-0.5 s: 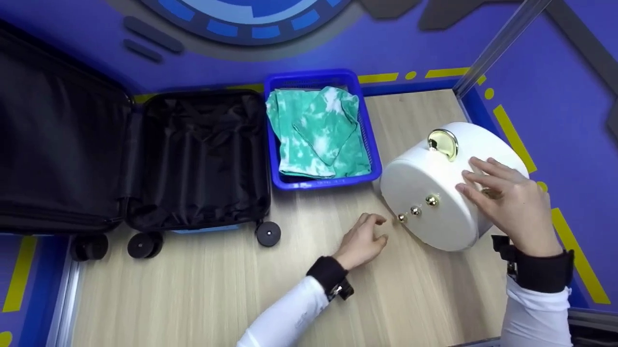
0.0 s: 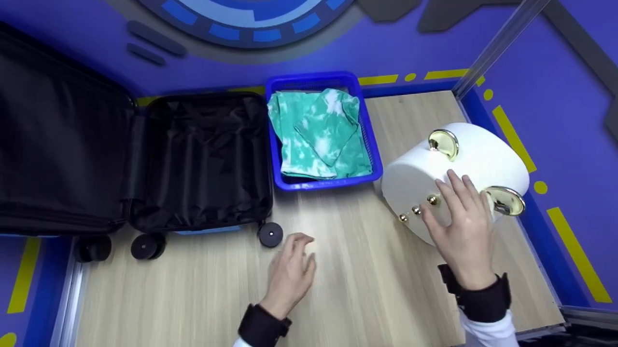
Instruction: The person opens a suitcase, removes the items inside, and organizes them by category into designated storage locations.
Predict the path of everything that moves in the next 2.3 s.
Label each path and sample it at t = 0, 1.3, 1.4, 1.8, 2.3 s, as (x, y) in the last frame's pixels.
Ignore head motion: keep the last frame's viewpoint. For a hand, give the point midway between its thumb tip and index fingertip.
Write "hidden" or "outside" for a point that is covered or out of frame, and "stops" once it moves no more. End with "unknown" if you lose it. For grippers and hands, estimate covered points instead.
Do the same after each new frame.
white round drawer organizer with gold knobs: (452, 183) (432, 119) (427, 111) (412, 89) (406, 82)
left hand: (319, 250) (246, 215) (247, 215) (247, 217) (237, 217)
right hand: (434, 197) (439, 131) (435, 121) (428, 85) (423, 78)

